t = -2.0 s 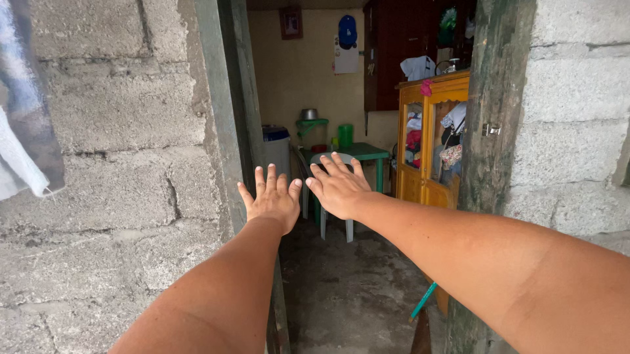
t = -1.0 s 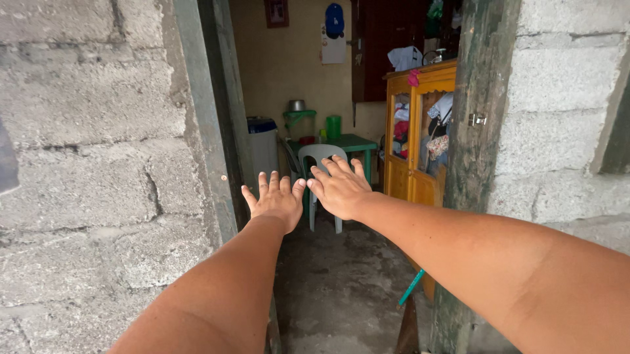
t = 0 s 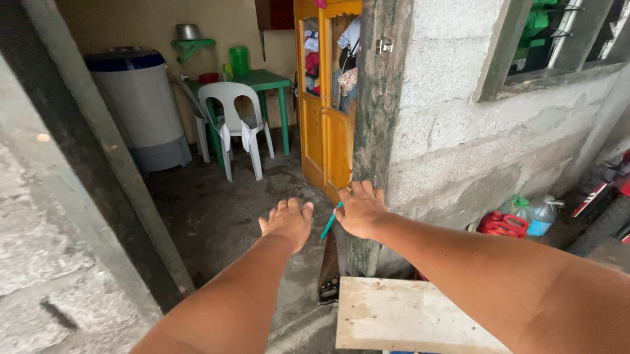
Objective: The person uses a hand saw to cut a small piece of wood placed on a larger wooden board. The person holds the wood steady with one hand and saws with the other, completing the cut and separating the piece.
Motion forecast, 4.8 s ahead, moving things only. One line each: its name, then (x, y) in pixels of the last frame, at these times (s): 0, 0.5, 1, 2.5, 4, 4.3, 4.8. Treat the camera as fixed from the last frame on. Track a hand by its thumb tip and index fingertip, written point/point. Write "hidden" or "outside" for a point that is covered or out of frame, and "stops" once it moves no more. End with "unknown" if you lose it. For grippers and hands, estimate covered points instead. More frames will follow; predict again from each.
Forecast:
rusty hand saw with black handle: (329, 267) (329, 267) (329, 267) (336, 266) (308, 276) (312, 277) (294, 280)
left hand: (308, 204)/(294, 202) (331, 204)/(317, 193) (320, 213)/(308, 202) (312, 294)/(306, 288) (288, 291)/(289, 292) (292, 276)/(294, 283) (270, 297)/(276, 303)
right hand: (336, 211)/(341, 192) (357, 206)/(360, 191) (352, 215)/(355, 205) (334, 304)/(334, 293) (317, 286)/(319, 280) (343, 278)/(345, 272) (330, 302)/(332, 297)

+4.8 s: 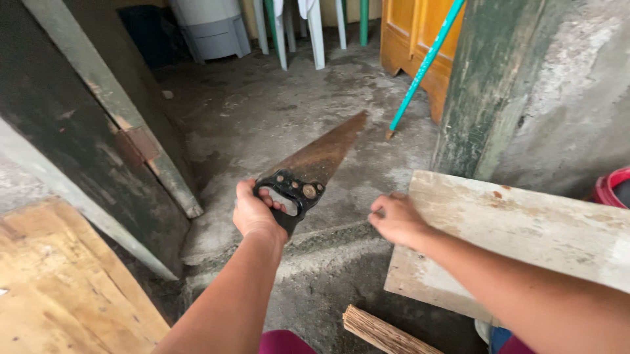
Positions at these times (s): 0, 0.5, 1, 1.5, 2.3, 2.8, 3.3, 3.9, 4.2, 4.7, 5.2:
rusty hand saw with black handle: (308, 169) (314, 180) (356, 196) (367, 201) (351, 184) (292, 97) (18, 3) hidden hidden hidden outside
small piece of wood: (392, 336) (392, 336) (392, 336) (413, 311) (368, 273) (249, 156) hidden hidden hidden hidden hidden
left hand: (248, 179)/(258, 192) (271, 217)/(288, 224) (340, 245)/(349, 258) (373, 315)/(382, 289) (339, 311)/(343, 281) (249, 286)/(231, 243) outside unknown
right hand: (370, 218)/(374, 211) (317, 218)/(314, 228) (374, 213)/(372, 216) (388, 228)/(386, 231) (383, 206)/(381, 207) (334, 77)/(334, 95) outside unknown

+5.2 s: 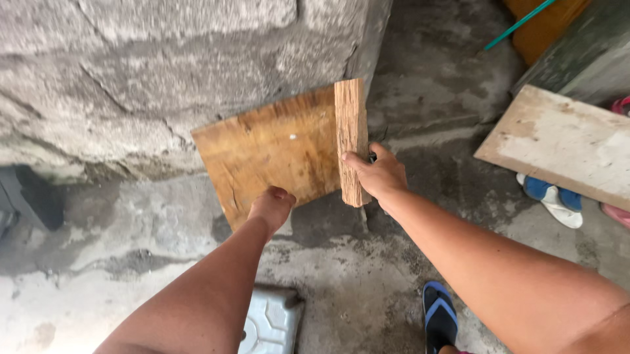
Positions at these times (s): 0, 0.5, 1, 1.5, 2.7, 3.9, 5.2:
rusty hand saw with black handle: (372, 157) (344, 197) (329, 214) (333, 226) (334, 220) (356, 173) (358, 198)
small piece of wood: (351, 143) (332, 180) (315, 192) (293, 207) (292, 203) (318, 144) (325, 161)
small gray-blue plastic stool: (258, 323) (258, 323) (258, 323) (263, 327) (326, 341) hidden hidden
left hand: (291, 198)/(284, 194) (283, 232)/(276, 230) (267, 263)/(258, 258) (257, 330)/(261, 320) (344, 304)/(325, 307) (300, 153)/(302, 151) (324, 148)/(316, 144)
right hand: (345, 157)/(364, 154) (320, 191)/(335, 189) (304, 209)/(316, 207) (285, 225)/(295, 220) (287, 221)/(294, 215) (315, 142)/(327, 145) (327, 155)/(342, 162)

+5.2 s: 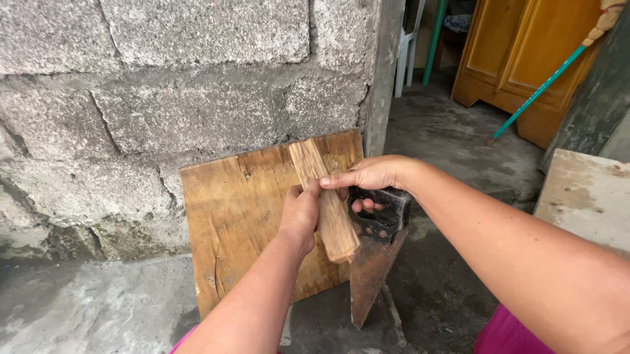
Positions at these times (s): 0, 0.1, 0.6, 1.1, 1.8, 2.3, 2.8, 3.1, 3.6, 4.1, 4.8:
rusty hand saw with black handle: (375, 250) (377, 251) (400, 240) (436, 230) (440, 228) (479, 225) (452, 202) (450, 186) (443, 155) (447, 150) (452, 162)
small piece of wood: (324, 201) (319, 211) (325, 244) (345, 241) (336, 260) (357, 267) (364, 249) (380, 222) (393, 214) (400, 196) (405, 177)
left hand: (321, 179)/(311, 185) (318, 188)/(309, 193) (326, 218)/(320, 223) (354, 219)/(343, 226) (350, 240)/(342, 249) (368, 243)/(367, 258) (381, 240)/(375, 244) (401, 213)/(387, 221) (406, 216)/(400, 214) (402, 207)/(394, 185) (402, 181)/(409, 171)
right hand: (324, 184)/(346, 202) (329, 183)/(350, 200) (381, 185)/(382, 188) (423, 174)/(424, 180) (444, 173)/(442, 177) (492, 167)/(490, 172) (461, 168)/(464, 165) (456, 162)/(463, 159) (450, 158)/(458, 153) (455, 154)/(460, 149) (465, 169)/(470, 166)

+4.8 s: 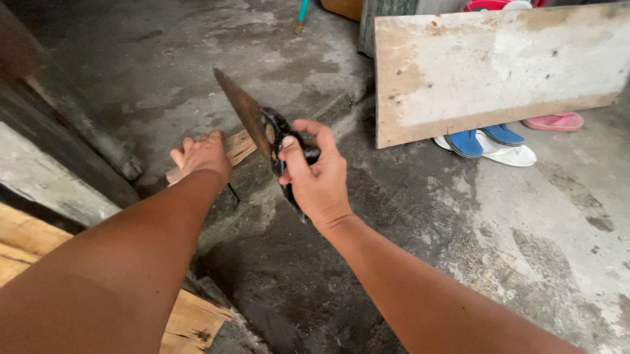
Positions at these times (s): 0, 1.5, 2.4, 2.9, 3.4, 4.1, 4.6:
small piece of wood: (219, 157) (234, 146) (227, 150) (216, 145) (226, 146) (238, 146) (238, 146)
left hand: (216, 168)/(219, 143) (224, 168)/(219, 134) (246, 151)/(225, 133) (237, 150)/(222, 127) (225, 165)/(215, 135) (231, 151)/(222, 138) (229, 152)/(223, 138)
right hand: (288, 139)/(294, 126) (284, 157)/(289, 171) (286, 150)/(293, 165) (283, 153)/(294, 170) (288, 157)/(296, 173) (276, 157)/(285, 172) (276, 156)/(288, 169)

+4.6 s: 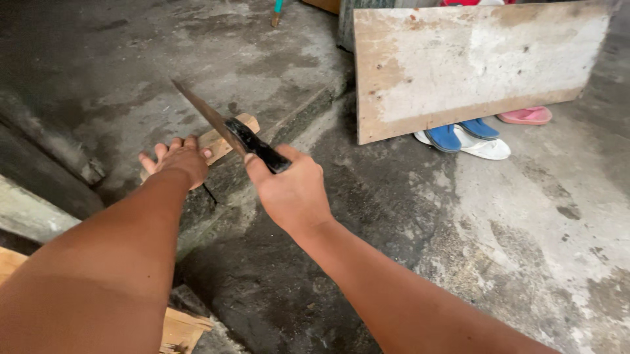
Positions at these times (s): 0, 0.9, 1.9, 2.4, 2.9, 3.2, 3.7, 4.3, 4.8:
rusty hand saw with black handle: (226, 131) (229, 125) (239, 140) (241, 141) (239, 140) (227, 123) (234, 132) (235, 134) (239, 139)
right hand: (250, 158)/(265, 171) (249, 154)/(261, 168) (261, 174)/(275, 192) (261, 175)/(273, 195) (266, 163)/(276, 181) (238, 142)/(253, 156) (258, 166)/(271, 183) (263, 171)/(274, 190) (264, 177)/(276, 194)

